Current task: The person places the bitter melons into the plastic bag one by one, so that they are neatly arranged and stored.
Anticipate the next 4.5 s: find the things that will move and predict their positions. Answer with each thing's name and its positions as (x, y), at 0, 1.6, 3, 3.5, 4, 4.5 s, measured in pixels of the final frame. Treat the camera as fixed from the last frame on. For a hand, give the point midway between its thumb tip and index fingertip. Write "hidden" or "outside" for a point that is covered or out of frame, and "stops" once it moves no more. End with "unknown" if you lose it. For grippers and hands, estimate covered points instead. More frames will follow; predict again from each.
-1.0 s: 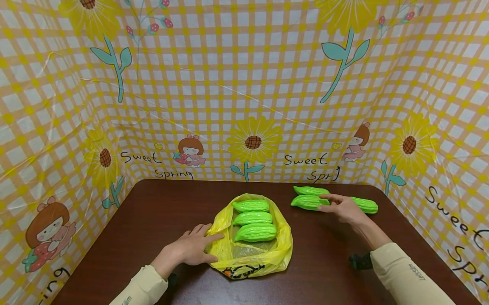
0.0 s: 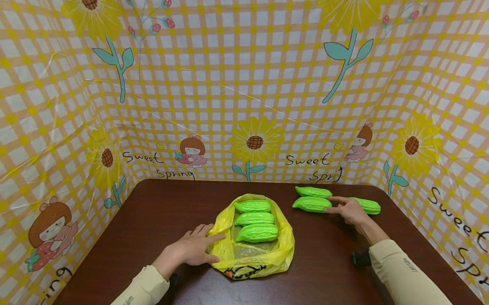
green bitter melon: (313, 204) (305, 205) (276, 221) (263, 236) (258, 245) (258, 247)
right hand: (336, 201) (331, 202) (302, 216) (288, 227) (282, 235) (285, 242)

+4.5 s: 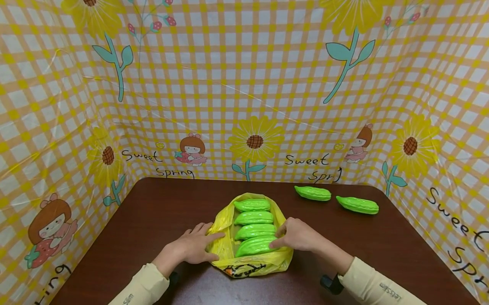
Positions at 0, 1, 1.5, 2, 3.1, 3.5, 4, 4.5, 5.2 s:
right hand: (284, 241) (289, 234) (307, 216) (324, 203) (335, 190) (335, 189) (333, 191) (332, 193) (329, 195)

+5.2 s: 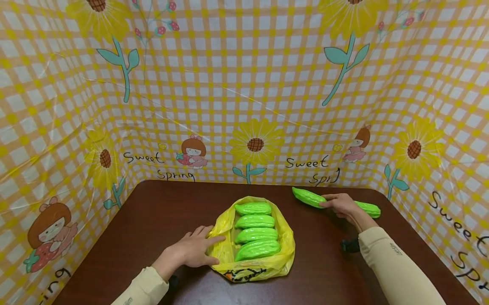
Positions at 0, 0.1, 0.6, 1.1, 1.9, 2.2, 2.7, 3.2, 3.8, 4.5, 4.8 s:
green bitter melon: (309, 198) (308, 198) (303, 198) (291, 199) (269, 204) (262, 205) (255, 207) stops
right hand: (331, 198) (330, 198) (326, 197) (315, 197) (294, 201) (286, 202) (280, 204) (279, 204) (279, 204) (292, 200) (303, 199)

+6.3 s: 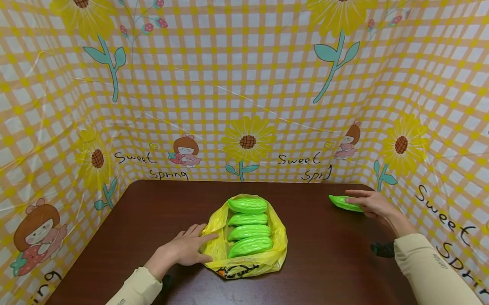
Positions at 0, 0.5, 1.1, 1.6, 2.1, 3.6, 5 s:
green bitter melon: (349, 203) (349, 203) (350, 203) (349, 202) (349, 199) (336, 197) (305, 199)
right hand: (355, 194) (367, 196) (372, 198) (372, 203) (371, 204) (362, 199) (334, 198)

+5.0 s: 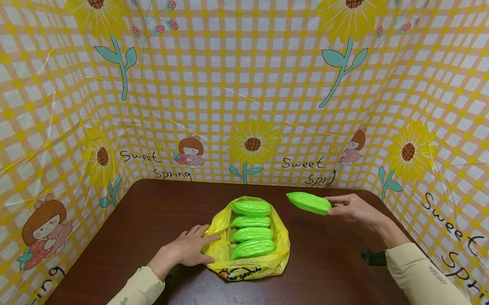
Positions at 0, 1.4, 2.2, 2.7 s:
green bitter melon: (309, 203) (267, 217) (255, 221) (253, 220)
right hand: (338, 203) (294, 215) (282, 216) (281, 217)

